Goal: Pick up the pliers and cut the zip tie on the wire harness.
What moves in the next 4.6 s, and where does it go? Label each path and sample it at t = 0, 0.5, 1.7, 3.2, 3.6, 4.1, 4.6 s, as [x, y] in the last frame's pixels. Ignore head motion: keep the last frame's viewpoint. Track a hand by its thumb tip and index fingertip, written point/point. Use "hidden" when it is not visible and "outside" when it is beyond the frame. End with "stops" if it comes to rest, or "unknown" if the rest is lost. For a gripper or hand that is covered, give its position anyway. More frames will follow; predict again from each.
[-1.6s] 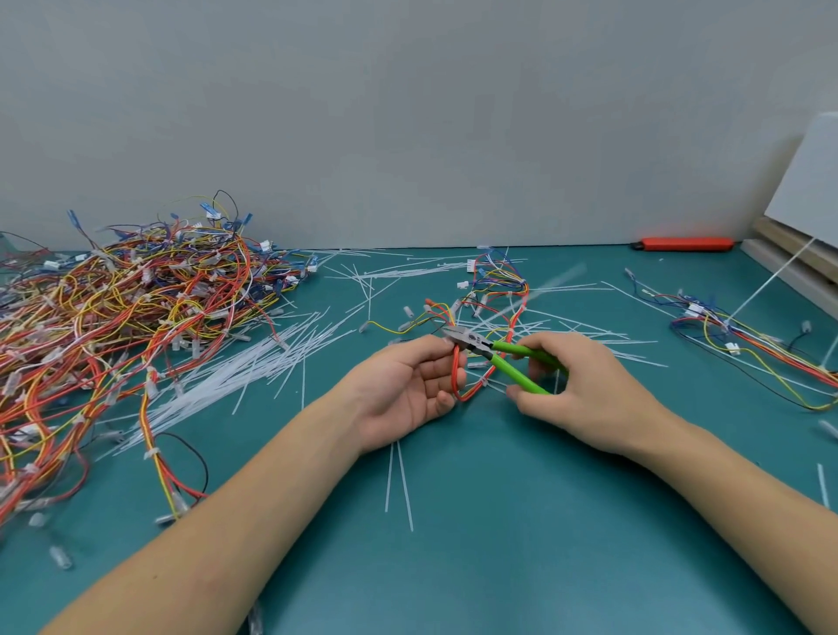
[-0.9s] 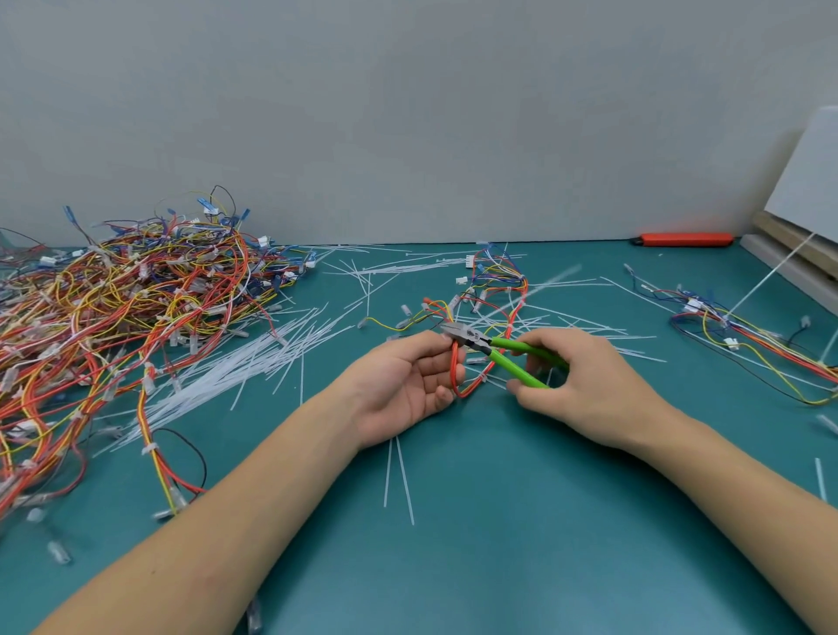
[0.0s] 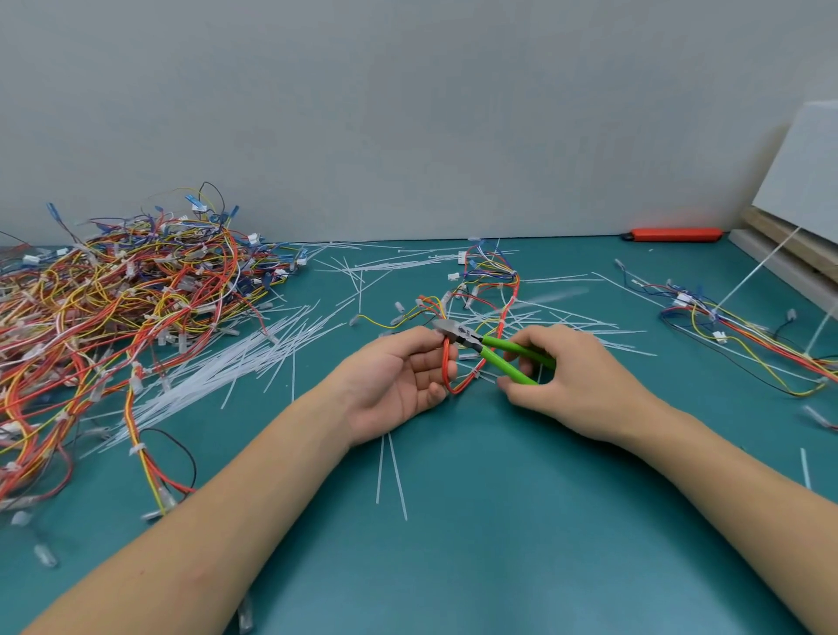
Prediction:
right hand: [499, 385]/[504, 364] [500, 382]/[504, 359] [507, 379]/[507, 348] [501, 382]/[500, 361] [502, 381]/[501, 366] [497, 387]/[493, 351] [504, 378]/[509, 363]

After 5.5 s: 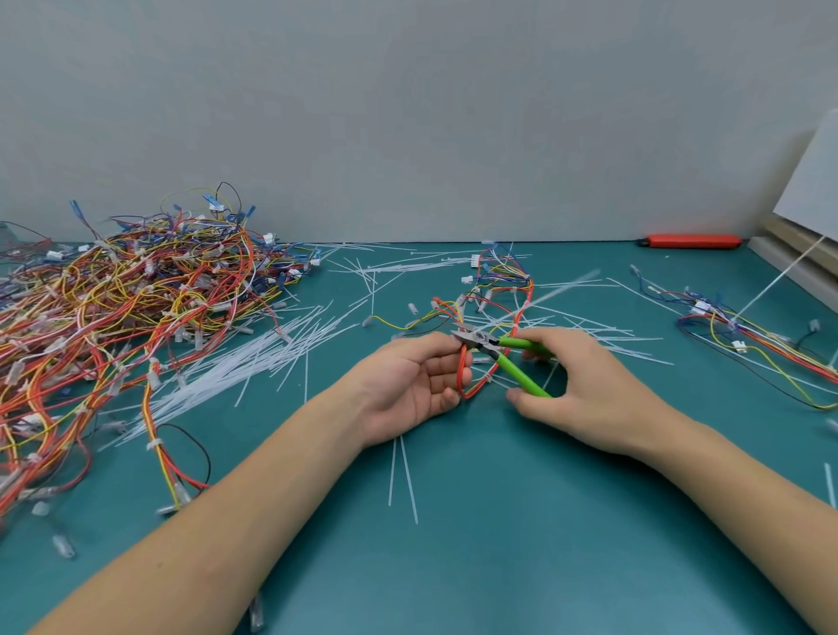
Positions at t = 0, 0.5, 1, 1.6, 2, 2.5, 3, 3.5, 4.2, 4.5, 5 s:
right hand: [508, 398]/[504, 349] [509, 395]/[508, 356] [513, 390]/[516, 369] [509, 394]/[506, 352] [506, 390]/[525, 382] [506, 389]/[513, 369] [511, 390]/[519, 380] [504, 395]/[502, 345] [506, 393]/[515, 371] [505, 396]/[503, 351] [506, 398]/[501, 351]

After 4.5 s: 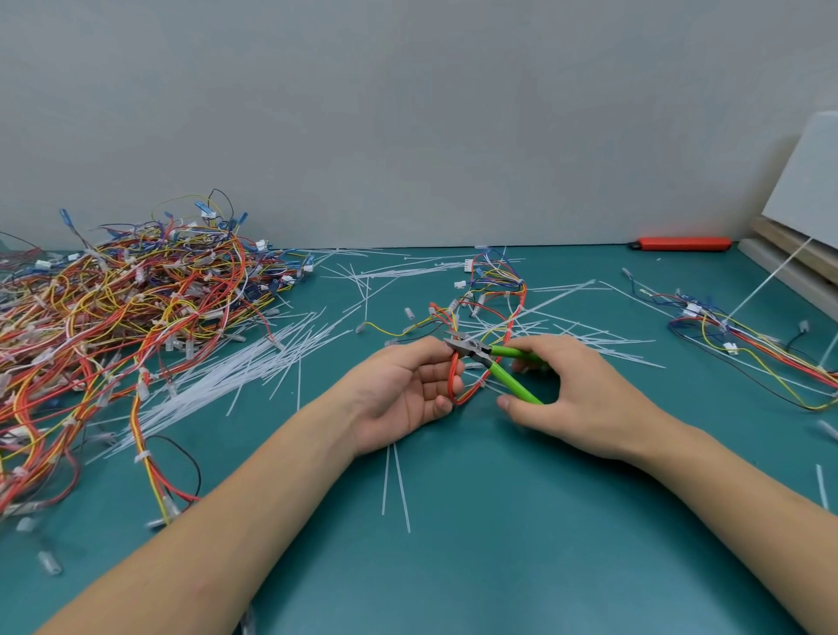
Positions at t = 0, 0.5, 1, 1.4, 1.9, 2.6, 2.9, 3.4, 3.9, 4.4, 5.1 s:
right hand: [499, 401]/[496, 356] [500, 403]/[494, 357] [503, 403]/[493, 355] [505, 398]/[501, 372] [505, 397]/[516, 386] [506, 400]/[497, 359] [512, 393]/[516, 383] [510, 393]/[517, 376] [507, 395]/[509, 370] [507, 392]/[516, 377] [503, 396]/[500, 354]

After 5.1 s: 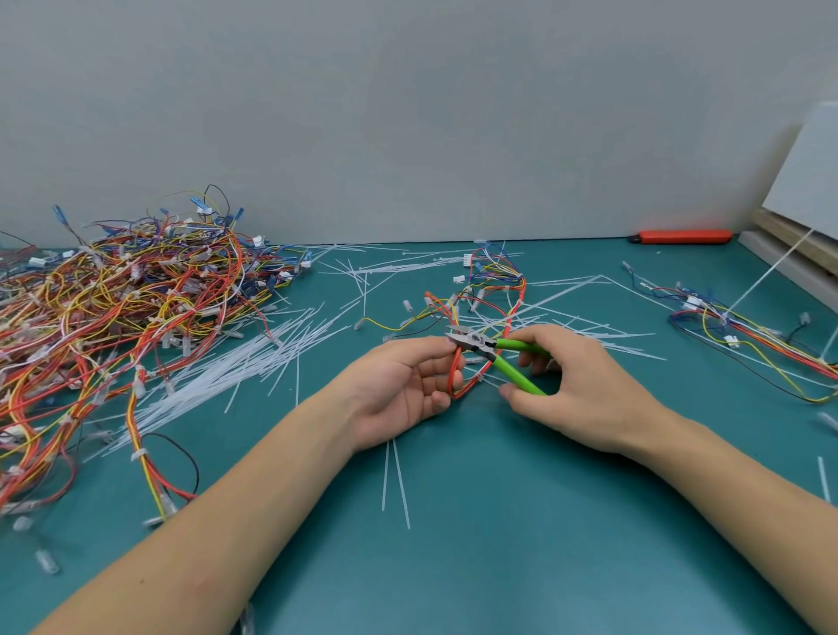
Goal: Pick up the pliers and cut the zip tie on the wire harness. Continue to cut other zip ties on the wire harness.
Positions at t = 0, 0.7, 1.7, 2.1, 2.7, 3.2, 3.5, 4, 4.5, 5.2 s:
green-handled cutting pliers: [498, 352] [498, 353] [493, 353] [494, 353] [543, 308] [496, 357] [510, 344] [555, 298] [576, 283] [518, 341]
left hand: [461, 349]/[462, 355] [461, 346]/[465, 350] [454, 344]/[457, 347] [456, 345]/[459, 349] [447, 326]/[460, 343] [427, 313]/[416, 345] [404, 294]/[369, 348] [488, 379]/[487, 336] [441, 323]/[443, 337] [442, 329]/[452, 329]
right hand: [503, 390]/[500, 348] [506, 385]/[514, 376] [495, 390]/[496, 363] [495, 387]/[496, 359] [527, 333]/[542, 344] [499, 394]/[512, 376] [519, 385]/[521, 371] [513, 353]/[524, 333] [544, 313]/[540, 310] [529, 378]/[518, 335]

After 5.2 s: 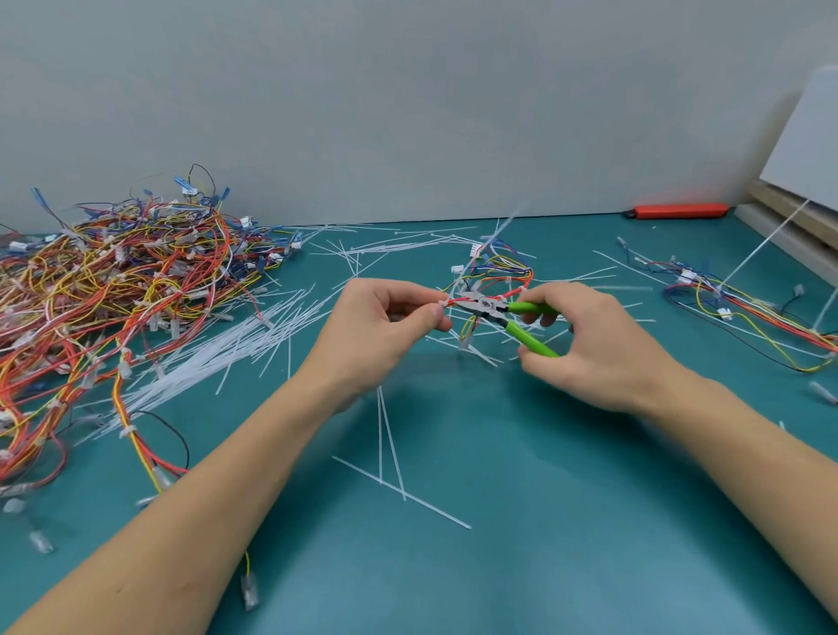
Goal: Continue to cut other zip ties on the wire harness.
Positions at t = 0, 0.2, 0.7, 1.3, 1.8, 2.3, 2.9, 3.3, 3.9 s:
green-handled cutting pliers: [511, 317] [511, 314] [495, 320] [490, 325] stops
red and multicolored wire harness: [469, 296] [469, 296] [461, 297] [455, 298] stops
left hand: [434, 306]/[444, 306] [438, 308]/[446, 315] [449, 314]/[463, 309] [450, 315]/[464, 315] [445, 313]/[460, 309] stops
right hand: [522, 354]/[510, 311] [518, 349]/[514, 307] [495, 355]/[503, 325] [488, 360]/[498, 333] [487, 358]/[506, 348] [487, 362]/[503, 345] [482, 362]/[501, 348] [491, 356]/[509, 351] [495, 356]/[514, 352]

